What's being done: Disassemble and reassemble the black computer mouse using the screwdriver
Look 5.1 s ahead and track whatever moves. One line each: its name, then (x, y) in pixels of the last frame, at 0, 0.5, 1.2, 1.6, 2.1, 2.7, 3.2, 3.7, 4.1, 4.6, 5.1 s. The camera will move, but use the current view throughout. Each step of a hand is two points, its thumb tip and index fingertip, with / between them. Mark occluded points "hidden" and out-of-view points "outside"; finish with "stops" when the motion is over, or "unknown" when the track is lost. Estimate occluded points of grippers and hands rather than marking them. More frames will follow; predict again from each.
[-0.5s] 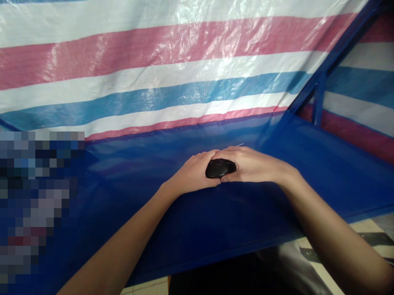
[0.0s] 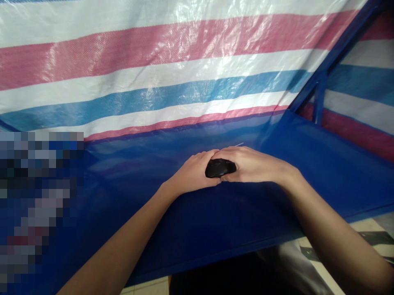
left hand: (221, 180)/(223, 157) (221, 180)/(223, 156) (222, 181)/(218, 149) (222, 182)/(221, 151) (218, 181)/(218, 152) (218, 181)/(219, 153) (217, 181)/(220, 155) (219, 181)/(219, 153) (218, 180)/(220, 157) stops

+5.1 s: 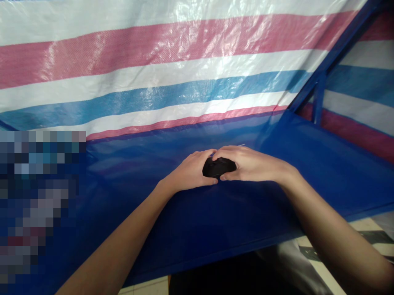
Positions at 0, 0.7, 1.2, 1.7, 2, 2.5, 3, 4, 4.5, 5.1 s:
black mouse top shell: (222, 166) (222, 165) (222, 165) (223, 163) (227, 160) (253, 134) (258, 146) (265, 150) stops
green and orange mouse circuit board: hidden hidden hidden hidden hidden (219, 170) (219, 170) (215, 146) (212, 148) (218, 146)
left hand: (218, 181)/(220, 157) (219, 180)/(221, 158) (218, 180)/(220, 159) (218, 181)/(219, 161) (218, 182)/(220, 159) (217, 173)/(217, 165) (218, 174)/(217, 168) (209, 148)/(209, 142) (206, 145)/(205, 150) (206, 146)/(207, 148)
right hand: (224, 176)/(210, 163) (224, 174)/(211, 163) (226, 174)/(212, 165) (226, 173)/(213, 161) (228, 172)/(216, 159) (246, 142)/(248, 130) (249, 148)/(253, 141) (214, 150)/(206, 140) (211, 157)/(204, 139) (212, 144)/(210, 145)

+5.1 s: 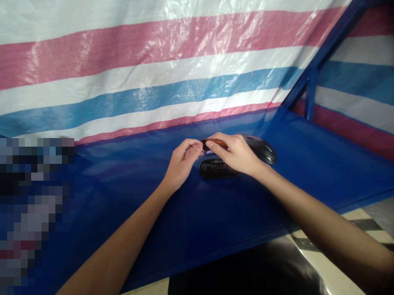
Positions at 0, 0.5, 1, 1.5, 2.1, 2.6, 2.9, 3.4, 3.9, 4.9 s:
green and orange mouse circuit board: (214, 145) (211, 146) (210, 152) stops
left hand: (202, 146)/(202, 148) (208, 152)/(205, 144) (209, 154)/(206, 148) (210, 153)/(207, 148) (208, 153)/(207, 148) (209, 154)/(208, 148) (208, 153)/(207, 148) (209, 154)/(207, 148) (212, 157)/(207, 152) (211, 158)/(206, 152)
right hand: (207, 144)/(205, 145) (205, 145)/(206, 152) (206, 148)/(208, 155) (208, 148)/(209, 155) (210, 147)/(210, 154) (210, 147)/(211, 154) (211, 147)/(211, 155) (211, 148)/(211, 155) (210, 150)/(210, 157) (209, 151)/(208, 158)

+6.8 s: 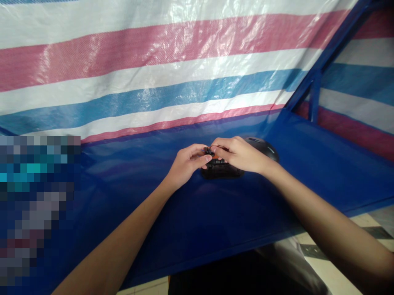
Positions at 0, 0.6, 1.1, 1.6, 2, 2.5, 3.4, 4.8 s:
left hand: (213, 158)/(211, 152) (211, 156)/(211, 150) (208, 155)/(210, 151) (208, 150)/(210, 150) (213, 158)/(210, 153) (212, 157)/(211, 152) (216, 159)/(212, 154) (211, 153)/(213, 151)

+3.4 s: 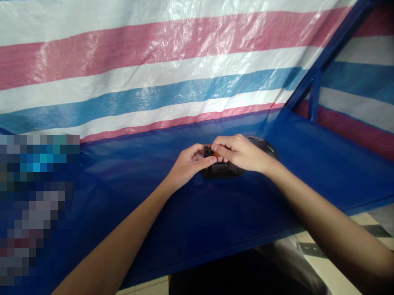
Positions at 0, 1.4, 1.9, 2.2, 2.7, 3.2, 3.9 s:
green and orange mouse circuit board: (213, 152) (212, 152) (212, 152) (213, 151) (212, 149) (211, 151) (212, 142)
left hand: (216, 158)/(212, 154) (210, 153)/(213, 151) (205, 149)/(211, 148) (211, 152)/(211, 148) (207, 148)/(209, 147) (212, 155)/(210, 146) (208, 147)/(206, 143)
right hand: (212, 147)/(216, 157) (212, 149)/(217, 157) (213, 147)/(213, 155) (213, 147)/(216, 155) (214, 147)/(208, 141) (212, 149)/(207, 145) (214, 144)/(212, 146)

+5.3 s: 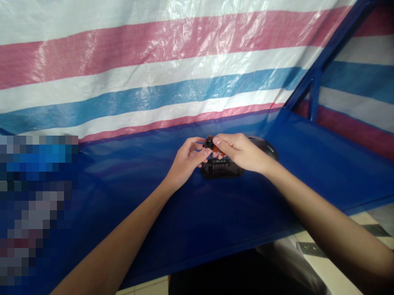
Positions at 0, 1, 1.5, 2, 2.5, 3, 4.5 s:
green and orange mouse circuit board: (214, 146) (218, 145) (219, 153) (212, 152) (217, 151) (207, 148) (210, 147)
left hand: (210, 150)/(206, 144) (207, 149)/(203, 145) (215, 158)/(210, 143) (208, 146)/(202, 156) (210, 156)/(210, 139) (209, 149)/(205, 155) (210, 150)/(206, 141)
right hand: (213, 141)/(216, 155) (212, 142)/(205, 137) (211, 144)/(204, 138) (207, 144)/(208, 153) (210, 146)/(216, 156) (211, 141)/(210, 148) (211, 147)/(207, 147)

